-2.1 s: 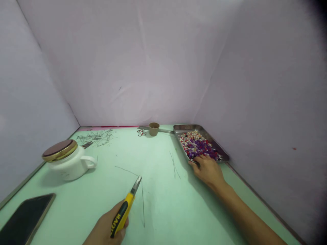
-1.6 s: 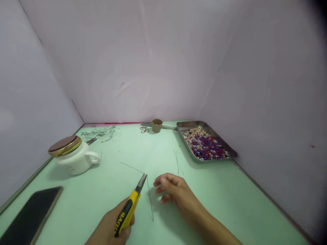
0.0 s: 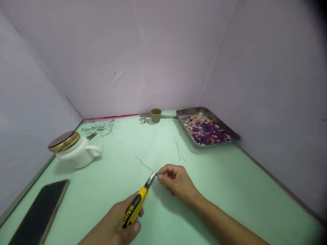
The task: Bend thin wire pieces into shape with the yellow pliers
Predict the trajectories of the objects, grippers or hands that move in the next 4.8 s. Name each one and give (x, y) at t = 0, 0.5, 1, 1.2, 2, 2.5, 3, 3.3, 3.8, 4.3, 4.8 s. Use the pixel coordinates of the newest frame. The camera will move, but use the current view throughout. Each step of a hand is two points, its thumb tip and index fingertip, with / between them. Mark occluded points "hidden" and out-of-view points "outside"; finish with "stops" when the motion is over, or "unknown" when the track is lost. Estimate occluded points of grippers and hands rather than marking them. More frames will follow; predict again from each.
yellow and black pliers: (141, 196) (141, 197) (142, 195) (144, 193) (142, 199) (142, 200) (144, 201) (144, 201) (146, 195) (144, 202) (144, 201)
left hand: (141, 224)/(142, 217) (137, 227)/(140, 216) (128, 222)/(139, 188) (124, 227)/(137, 186) (137, 224)/(145, 208) (141, 224)/(146, 214) (148, 236)/(148, 222) (143, 230)/(146, 220) (121, 227)/(137, 188) (144, 244)/(146, 235) (142, 225)/(147, 202)

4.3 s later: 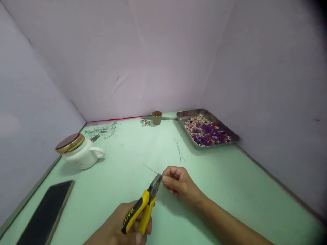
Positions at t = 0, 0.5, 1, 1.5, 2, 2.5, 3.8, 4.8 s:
left hand: (147, 240)/(149, 232) (145, 223)/(149, 201) (141, 229)/(147, 215) (140, 226)/(149, 207) (146, 227)/(147, 217) (147, 229)/(149, 217) (141, 241)/(149, 197) (140, 216)/(150, 195)

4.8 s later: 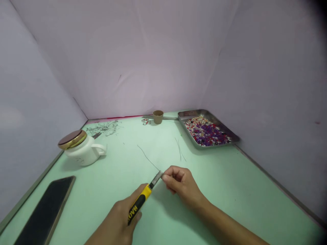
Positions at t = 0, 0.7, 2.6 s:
yellow and black pliers: (146, 193) (147, 191) (144, 210)
left hand: (141, 212)/(151, 191) (129, 213)/(145, 183) (146, 208)/(152, 199)
right hand: (162, 178)/(165, 182) (163, 178)/(168, 183) (57, 211)/(10, 220)

